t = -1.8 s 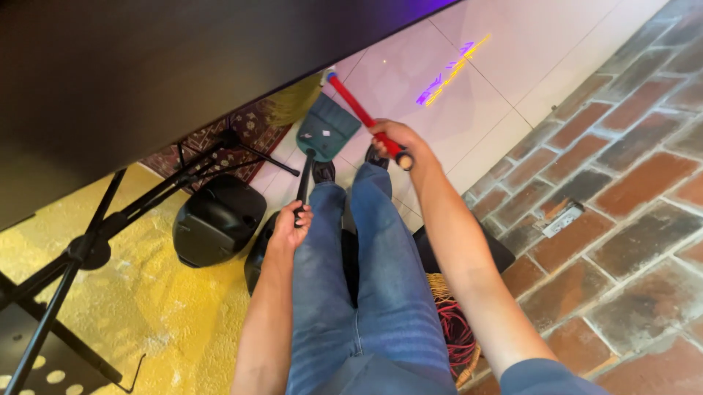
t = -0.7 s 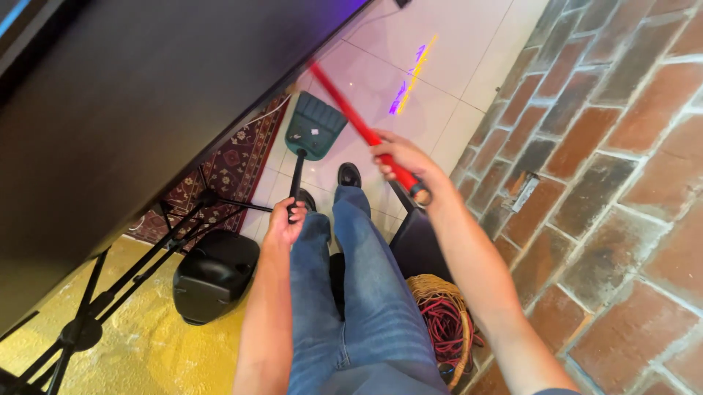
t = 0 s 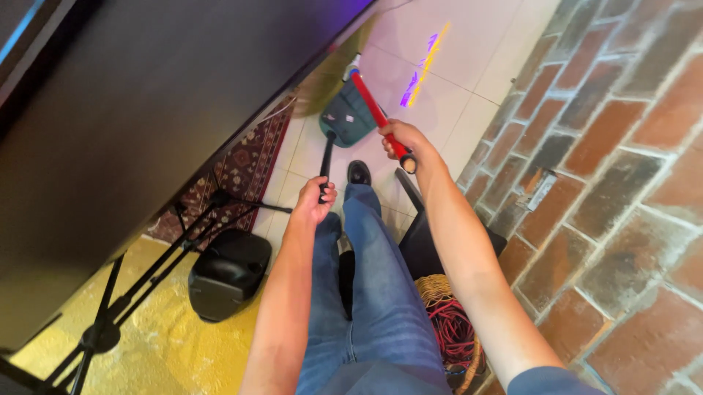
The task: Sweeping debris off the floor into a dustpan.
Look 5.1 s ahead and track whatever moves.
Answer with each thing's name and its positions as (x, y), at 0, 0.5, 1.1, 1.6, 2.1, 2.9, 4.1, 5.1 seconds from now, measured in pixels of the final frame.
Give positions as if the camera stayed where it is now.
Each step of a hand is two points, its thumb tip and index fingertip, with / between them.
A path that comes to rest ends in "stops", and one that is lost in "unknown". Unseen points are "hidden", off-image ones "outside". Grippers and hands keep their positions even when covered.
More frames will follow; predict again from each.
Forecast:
grass broom with red handle: (365, 92) (427, 80) (346, 67) (464, 66) (523, 40) (561, 13) outside outside
green dustpan with long black handle: (346, 121) (378, 125) (347, 98) (406, 97) (410, 69) (444, 73) outside outside
left hand: (324, 177)/(326, 181) (328, 187)/(330, 186) (303, 163)/(303, 169) (348, 146)/(346, 151) (353, 128)/(352, 129) (398, 122)/(396, 127) outside outside
right hand: (379, 130)/(380, 125) (434, 130)/(438, 114) (356, 98)/(358, 83) (462, 103)/(464, 101) (529, 111)/(529, 94) (548, 93)/(549, 77) outside outside

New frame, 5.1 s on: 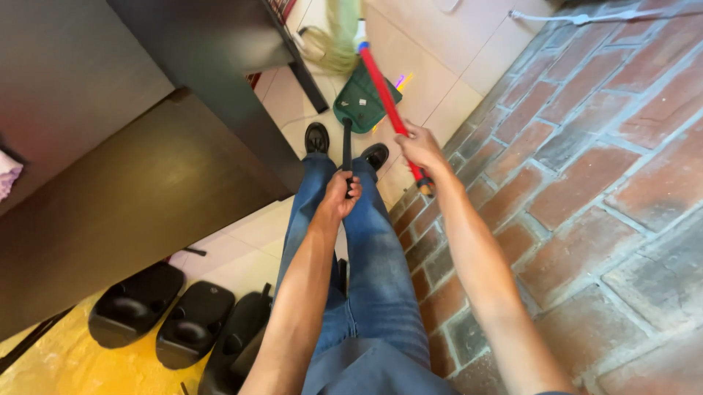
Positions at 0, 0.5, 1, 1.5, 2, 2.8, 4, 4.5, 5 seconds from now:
grass broom with red handle: (376, 79) (369, 58) (345, 71) (337, 126) (341, 147) (334, 190) (316, 191) (327, 183) (330, 106)
green dustpan with long black handle: (361, 104) (377, 128) (344, 126) (349, 126) (337, 138) (304, 165) (295, 162) stops
left hand: (350, 172)/(350, 176) (351, 192)/(349, 193) (325, 189)/(326, 193) (321, 205)/(320, 207) (315, 219)/(317, 222) (270, 222)/(273, 221) (248, 228)/(255, 227) (332, 223)/(328, 207) (366, 154)/(346, 137)
right hand: (396, 137)/(398, 116) (409, 147)/(414, 121) (379, 153)/(387, 128) (359, 202)/(368, 178) (361, 223)/(369, 198) (345, 226)/(351, 203) (322, 243)/(331, 213) (341, 257)/(351, 224) (369, 202)/(365, 168)

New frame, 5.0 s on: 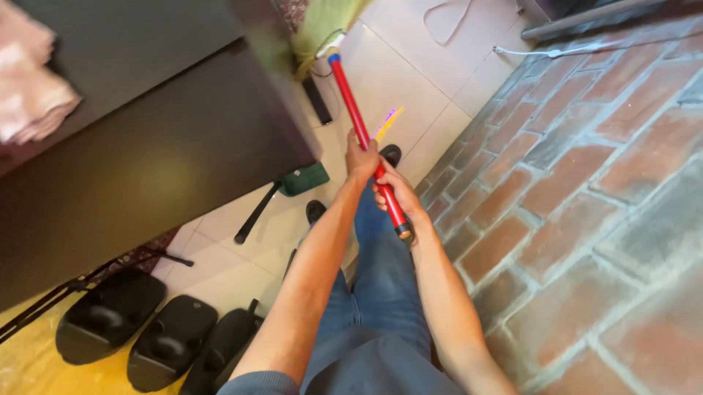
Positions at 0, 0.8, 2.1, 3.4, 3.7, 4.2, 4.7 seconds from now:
grass broom with red handle: (346, 93) (411, 61) (407, 39) (463, 62) (501, 13) (474, 87) (505, 32)
left hand: (374, 142)/(355, 128) (429, 109)/(413, 104) (419, 87)/(401, 76) (461, 112)/(447, 93) (490, 81)/(473, 55) (460, 140)/(452, 120) (489, 93)/(480, 67)
right hand: (380, 180)/(375, 152) (441, 135)/(440, 114) (437, 108)/(430, 90) (479, 125)/(473, 121) (504, 100)/(497, 92) (466, 148)/(458, 149) (490, 106)/(479, 109)

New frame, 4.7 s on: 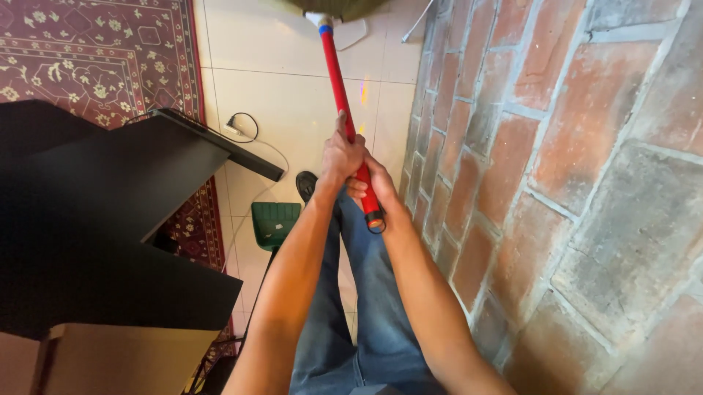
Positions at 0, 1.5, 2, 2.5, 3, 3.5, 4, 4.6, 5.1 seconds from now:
grass broom with red handle: (334, 70) (252, 386) outside outside outside outside outside outside outside
left hand: (359, 137)/(339, 111) (266, 377)/(246, 366) outside outside outside outside outside outside outside
right hand: (367, 150)/(355, 165) outside outside outside outside outside outside outside outside

